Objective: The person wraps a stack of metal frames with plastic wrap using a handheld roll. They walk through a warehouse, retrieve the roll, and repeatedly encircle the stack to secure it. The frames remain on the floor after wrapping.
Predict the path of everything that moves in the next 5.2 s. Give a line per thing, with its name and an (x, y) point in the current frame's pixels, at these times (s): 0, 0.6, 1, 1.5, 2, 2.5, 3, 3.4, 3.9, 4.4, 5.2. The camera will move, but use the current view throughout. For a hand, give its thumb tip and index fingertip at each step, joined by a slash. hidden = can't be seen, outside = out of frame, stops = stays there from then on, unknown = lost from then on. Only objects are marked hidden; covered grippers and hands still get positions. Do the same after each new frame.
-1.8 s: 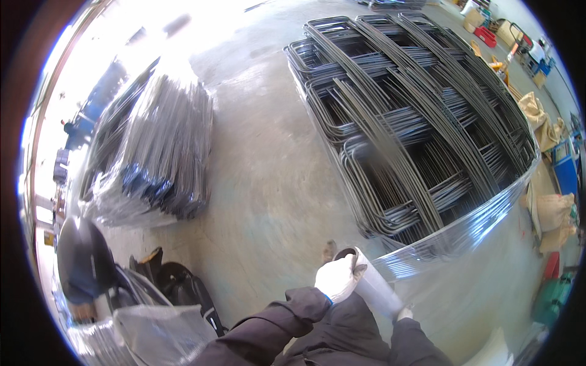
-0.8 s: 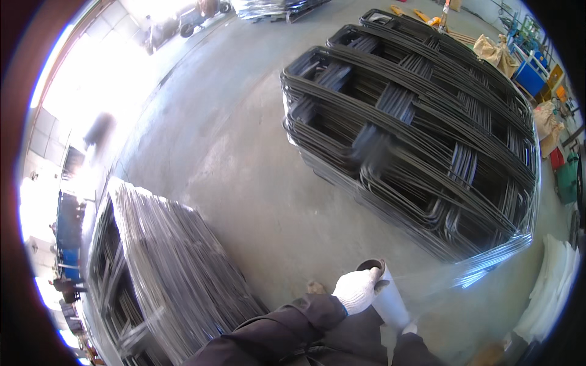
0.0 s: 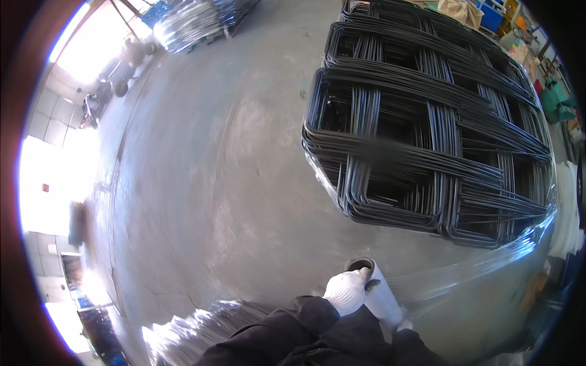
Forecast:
roll of clear plastic wrap: (381, 296) (308, 220) (283, 176) (274, 123) (275, 76) (288, 41) (319, 18) (347, 9) (375, 4) (407, 7) (455, 26)
left hand: (376, 282)/(363, 278) (285, 174)/(280, 171) (271, 118)/(267, 119) (278, 63)/(278, 64) (290, 26)/(290, 27) outside/(311, 2) outside outside outside outside (482, 20)/(483, 24)
right hand: (412, 308)/(401, 314) (339, 256)/(329, 257) (312, 228)/(304, 229) (286, 176)/(279, 181) (271, 125)/(264, 133) (273, 80)/(265, 89) (293, 47)/(287, 53) (316, 31)/(313, 33) (343, 16)/(341, 19) (376, 13)/(374, 14) (421, 21)/(419, 22)

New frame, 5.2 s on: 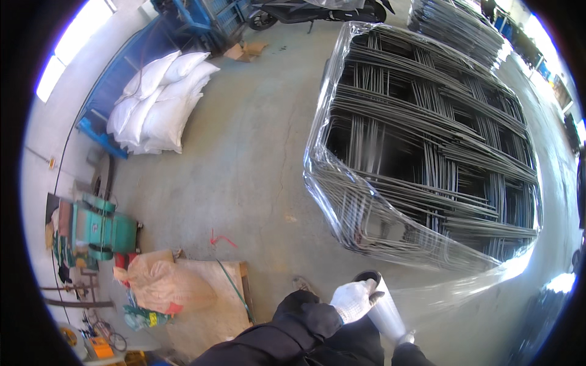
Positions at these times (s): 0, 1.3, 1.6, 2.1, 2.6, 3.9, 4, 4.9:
roll of clear plastic wrap: (385, 309) (283, 198) (269, 163) (275, 111) (294, 68) (372, 31) (378, 30) (437, 44)
left hand: (382, 292)/(371, 289) (281, 132)/(279, 133) (274, 93)/(274, 95) (290, 56)/(293, 59) (311, 24)/(315, 27) (394, 10)/(396, 13) (401, 11)/(403, 15) (461, 36)/(462, 40)
right hand: (415, 324)/(405, 331) (290, 257)/(291, 264) (275, 224)/(275, 233) (264, 166)/(263, 175) (275, 108)/(274, 115) (347, 46)/(339, 50) (353, 44)/(345, 47) (416, 49)/(407, 48)

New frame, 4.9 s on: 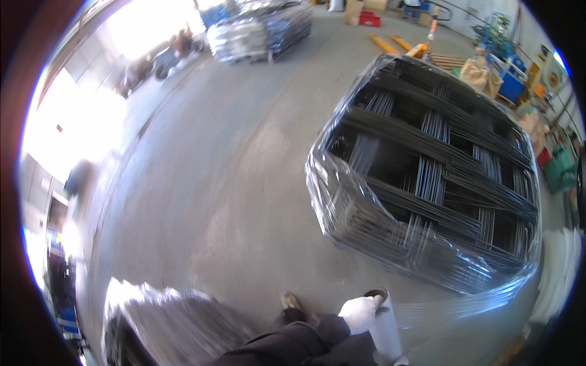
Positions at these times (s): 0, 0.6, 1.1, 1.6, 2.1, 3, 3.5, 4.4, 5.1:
roll of clear plastic wrap: (385, 328) (304, 260) (282, 159) (285, 105) (308, 76) (353, 46) (389, 44) (430, 75) (472, 91)
left hand: (384, 309)/(375, 306) (299, 208)/(298, 205) (291, 145)/(288, 147) (298, 99)/(299, 102) (320, 74)/(323, 78) (366, 48)/(367, 51) (397, 47)/(398, 50) (452, 63)/(453, 66) (486, 79)/(488, 83)
right hand: (392, 339)/(399, 343) (317, 304)/(325, 314) unknown

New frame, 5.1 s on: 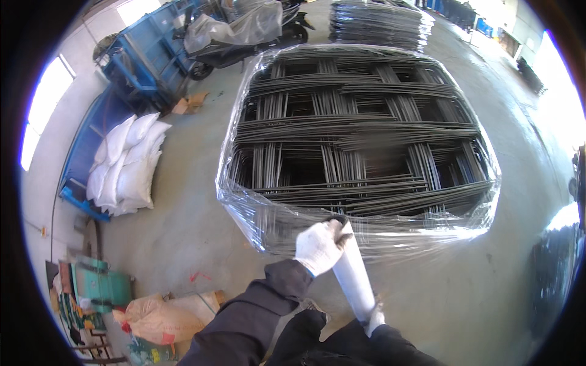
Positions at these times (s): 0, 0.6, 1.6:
roll of clear plastic wrap: (352, 272) (328, 245) (336, 214)
left hand: (352, 234)/(344, 225) (341, 187)/(333, 181) (337, 177)/(332, 174)
right hand: (385, 299)/(369, 305) (329, 295)/(329, 303) (354, 199)/(352, 197)

